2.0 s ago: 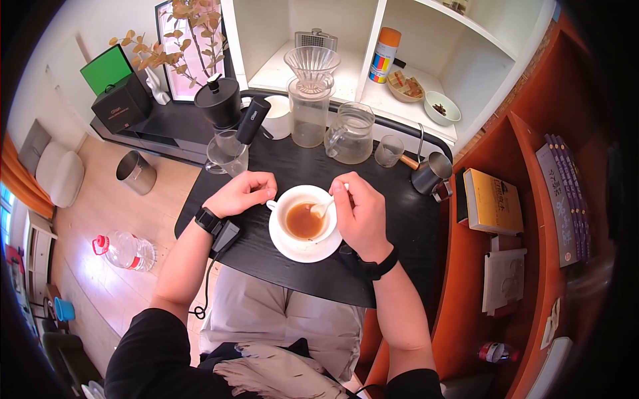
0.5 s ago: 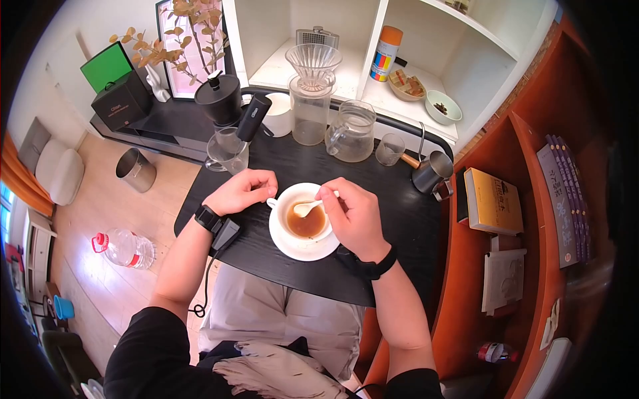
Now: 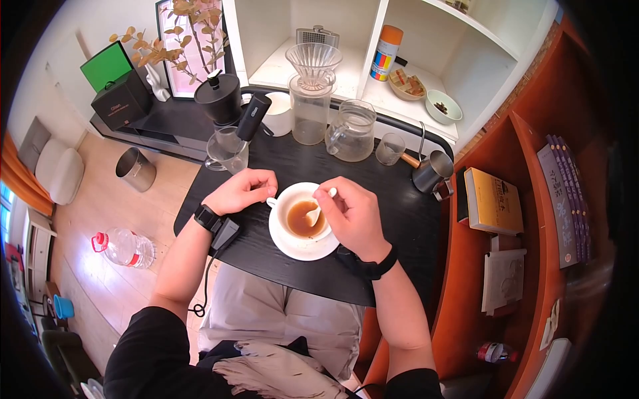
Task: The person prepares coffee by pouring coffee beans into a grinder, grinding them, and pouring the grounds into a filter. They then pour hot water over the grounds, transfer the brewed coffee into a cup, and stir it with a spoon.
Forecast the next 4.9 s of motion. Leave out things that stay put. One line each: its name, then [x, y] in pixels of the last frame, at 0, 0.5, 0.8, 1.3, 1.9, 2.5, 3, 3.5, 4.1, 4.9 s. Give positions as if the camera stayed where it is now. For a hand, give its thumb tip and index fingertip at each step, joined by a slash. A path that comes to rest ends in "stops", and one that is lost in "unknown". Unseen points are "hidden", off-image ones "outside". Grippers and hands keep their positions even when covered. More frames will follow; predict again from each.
small white spoon: [319, 208] [313, 203] [324, 201] [325, 200] [322, 200] [318, 202] [328, 202] [327, 200] [327, 193] [327, 201]
left hand: [276, 192]/[269, 197] [274, 193]/[269, 199] [274, 195]/[269, 199] [274, 204]/[270, 203] [274, 214]/[275, 205] [273, 221]/[278, 207] [268, 237]/[270, 215] [271, 238]/[274, 213] [281, 220]/[265, 202] [276, 181]/[256, 188]
right hand: [319, 193]/[322, 195] [323, 192]/[324, 198] [331, 186]/[329, 193] [333, 186]/[331, 193] [330, 187]/[329, 194] [328, 189]/[327, 196] [337, 184]/[335, 190] [338, 181]/[335, 187] [339, 179]/[337, 186] [338, 185]/[336, 196]

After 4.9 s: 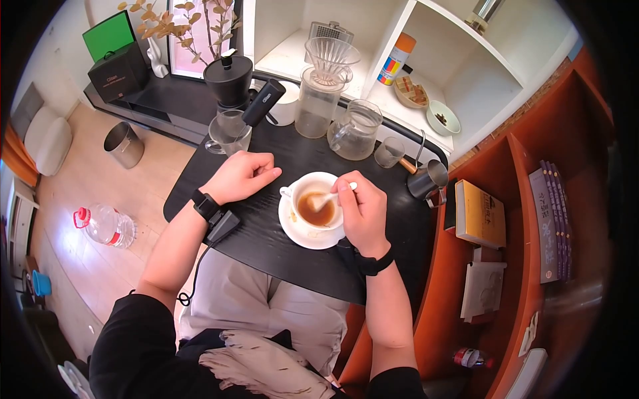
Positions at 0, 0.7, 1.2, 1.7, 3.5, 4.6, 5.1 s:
small white spoon: [330, 197] [337, 193] [342, 189] [333, 192] [339, 196] stops
right hand: [344, 183]/[340, 192] [353, 176]/[346, 185] [360, 174]/[351, 184] [347, 178]/[342, 187] [353, 173]/[348, 189] [346, 175]/[344, 189] [341, 176]/[342, 190]

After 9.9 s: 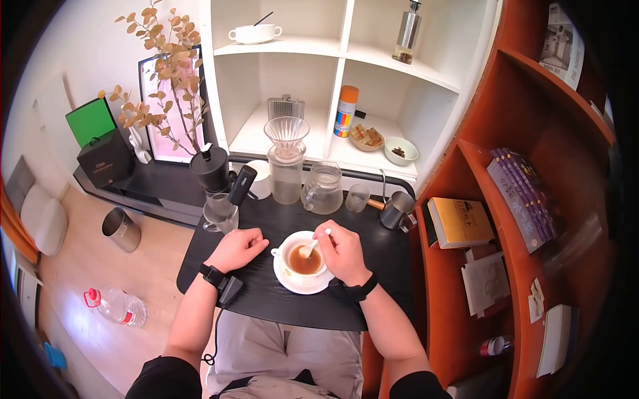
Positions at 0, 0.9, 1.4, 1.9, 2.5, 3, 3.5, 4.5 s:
right hand: [319, 231]/[316, 236] [317, 233]/[319, 241] [314, 236]/[318, 244] [317, 232]/[318, 239] [312, 235]/[315, 242] stops

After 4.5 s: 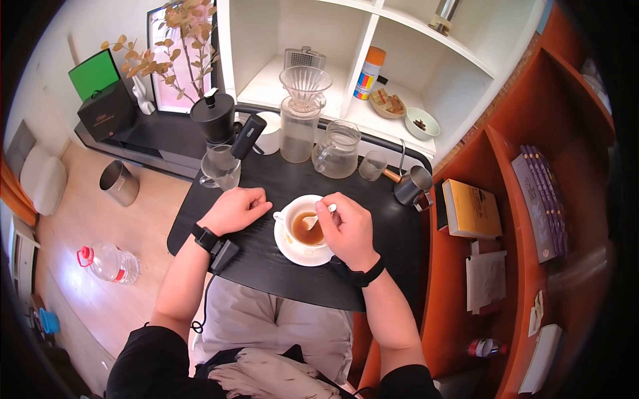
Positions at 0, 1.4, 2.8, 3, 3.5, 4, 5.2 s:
small white spoon: [318, 216] [324, 225] stops
right hand: [320, 202]/[323, 207] [324, 202]/[330, 216] [320, 203]/[326, 217] [319, 206]/[324, 216] [320, 205]/[324, 217] stops

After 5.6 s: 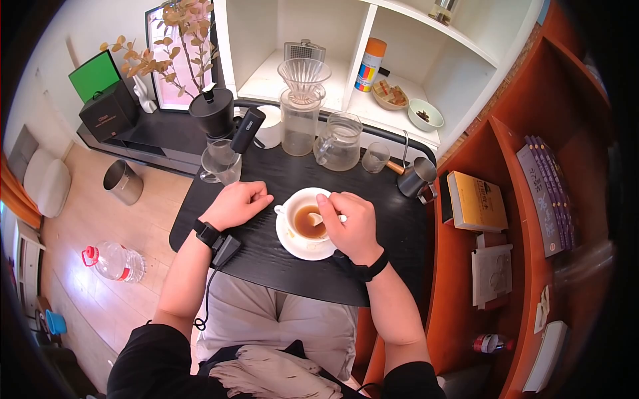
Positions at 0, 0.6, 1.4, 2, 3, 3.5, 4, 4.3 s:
small white spoon: [323, 218] [321, 217] [312, 214] [325, 218] [322, 204] [312, 212] [317, 216] [322, 205]
right hand: [319, 198]/[327, 214] [316, 198]/[328, 214] [316, 201]/[323, 209] [324, 196]/[328, 206] [332, 187]/[335, 198] [317, 202]/[318, 206] [321, 197]/[324, 206] [328, 191]/[329, 199]

